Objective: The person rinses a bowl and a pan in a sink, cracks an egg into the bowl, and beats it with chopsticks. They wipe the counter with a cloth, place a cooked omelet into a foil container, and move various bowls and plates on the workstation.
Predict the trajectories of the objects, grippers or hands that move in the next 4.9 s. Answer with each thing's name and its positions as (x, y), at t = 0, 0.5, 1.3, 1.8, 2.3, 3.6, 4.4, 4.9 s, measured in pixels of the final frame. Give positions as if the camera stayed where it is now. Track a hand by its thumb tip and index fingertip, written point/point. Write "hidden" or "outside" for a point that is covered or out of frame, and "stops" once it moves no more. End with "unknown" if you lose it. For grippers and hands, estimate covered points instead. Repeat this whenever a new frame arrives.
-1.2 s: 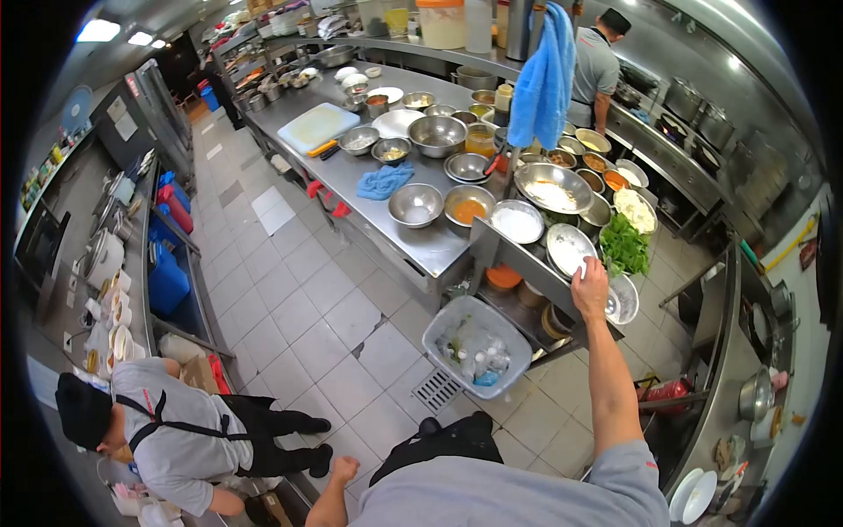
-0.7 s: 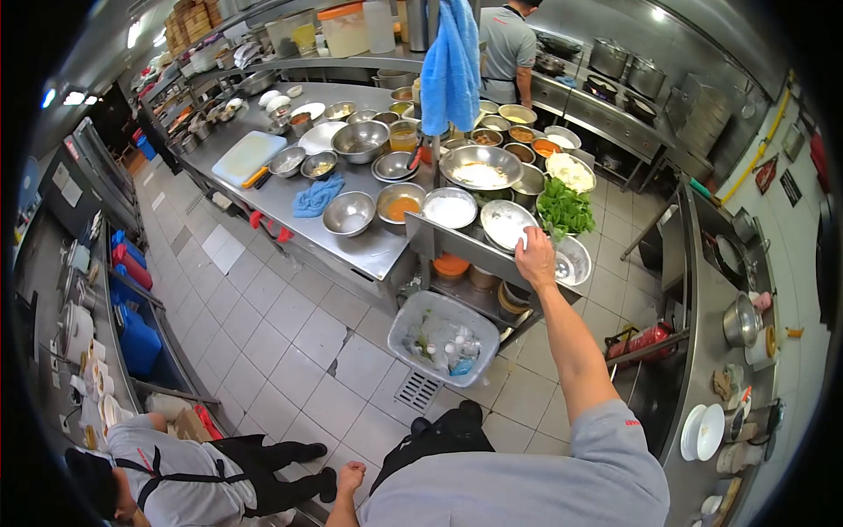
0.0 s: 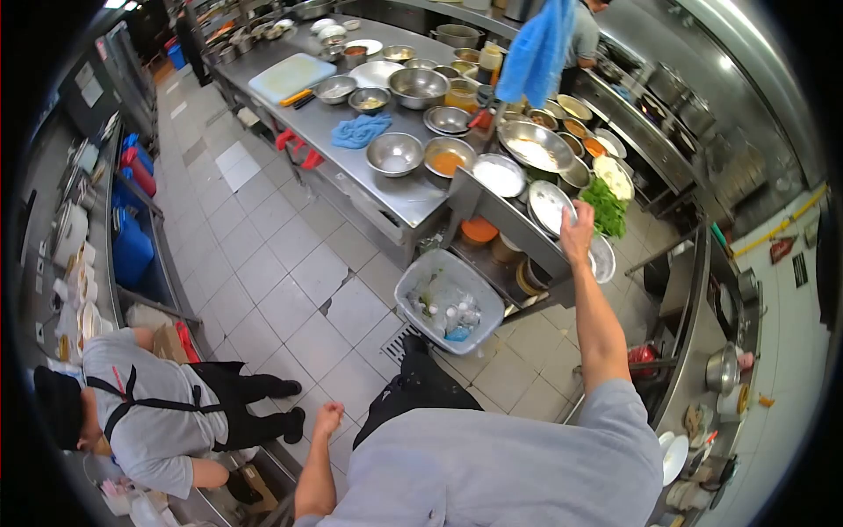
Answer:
long blue towel: (536, 55) (539, 46) (547, 39) (515, 69) stops
crumpled blue cloth: (360, 130) (360, 130) (360, 130) (360, 130) (338, 131) (396, 175) (397, 165) (398, 163)
empty steel mixing bowl: (394, 153) (394, 153) (394, 153) (394, 153) (394, 153) (358, 132) (367, 128) (367, 128)
left hand: (342, 405)/(342, 408) (435, 132)/(436, 125) (504, 86)/(506, 74) (300, 139)/(307, 133) (337, 127)/(342, 122) (335, 127)/(331, 125) (396, 68)/(402, 58) (413, 62)/(414, 59)
right hand: (566, 207)/(576, 200) (532, 66)/(539, 63) (544, 66)/(547, 65) (345, 111)/(355, 100) (322, 133)/(336, 126) (387, 172)/(402, 163) (388, 161)/(406, 158) (390, 160)/(409, 159)

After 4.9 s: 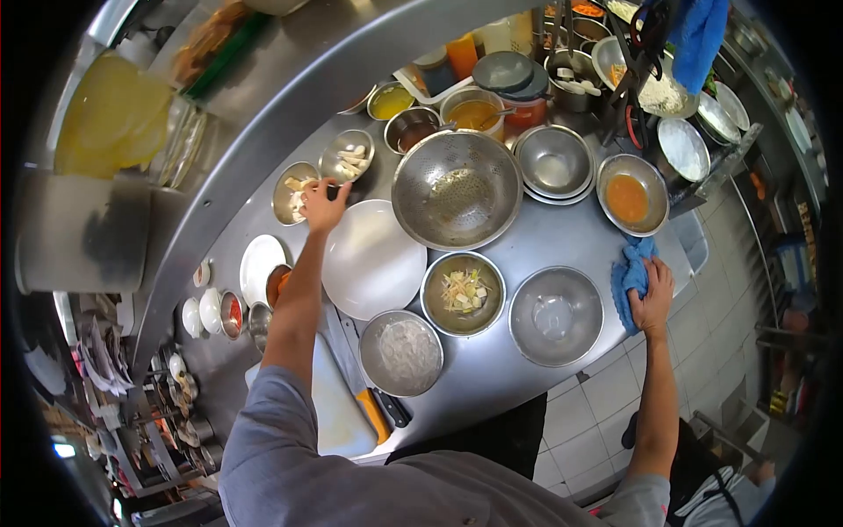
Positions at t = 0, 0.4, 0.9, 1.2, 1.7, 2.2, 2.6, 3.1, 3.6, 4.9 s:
crumpled blue cloth: (632, 277) (633, 277) (632, 276) (632, 279) (631, 279) (632, 278) (631, 277) (632, 281) (640, 310) hidden
large white plate: (373, 260) (373, 260) (352, 244) (325, 215) (325, 218) (325, 218) (325, 218) (325, 218) (325, 218) hidden
small white plate: (261, 269) (261, 269) (261, 269) (261, 269) (261, 269) (258, 256) (252, 240) (246, 221) (246, 221) hidden
small steel bowl of pale chunks: (296, 194) (277, 186) hidden hidden hidden hidden hidden (272, 187) (272, 187) hidden
small steel bowl of white stalk pieces: (346, 157) (321, 142) hidden hidden hidden hidden hidden (316, 147) hidden hidden
left hand: (348, 187)/(335, 183) (320, 167)/(306, 163) (375, 242)/(355, 218) (349, 216)/(333, 195) (266, 268)/(270, 268) (277, 280)/(275, 256) (261, 248)/(260, 244) (242, 261)/(240, 256) (404, 502)/(402, 495) (396, 366)/(395, 363)
right hand: (637, 289)/(646, 260) (637, 287)/(647, 258) (636, 288)/(646, 257) (637, 288)/(646, 258) (636, 287)/(646, 258) (638, 287)/(648, 258) (637, 287)/(645, 257) (640, 283)/(650, 257) (660, 341)/(669, 328) (472, 468)/(473, 464)

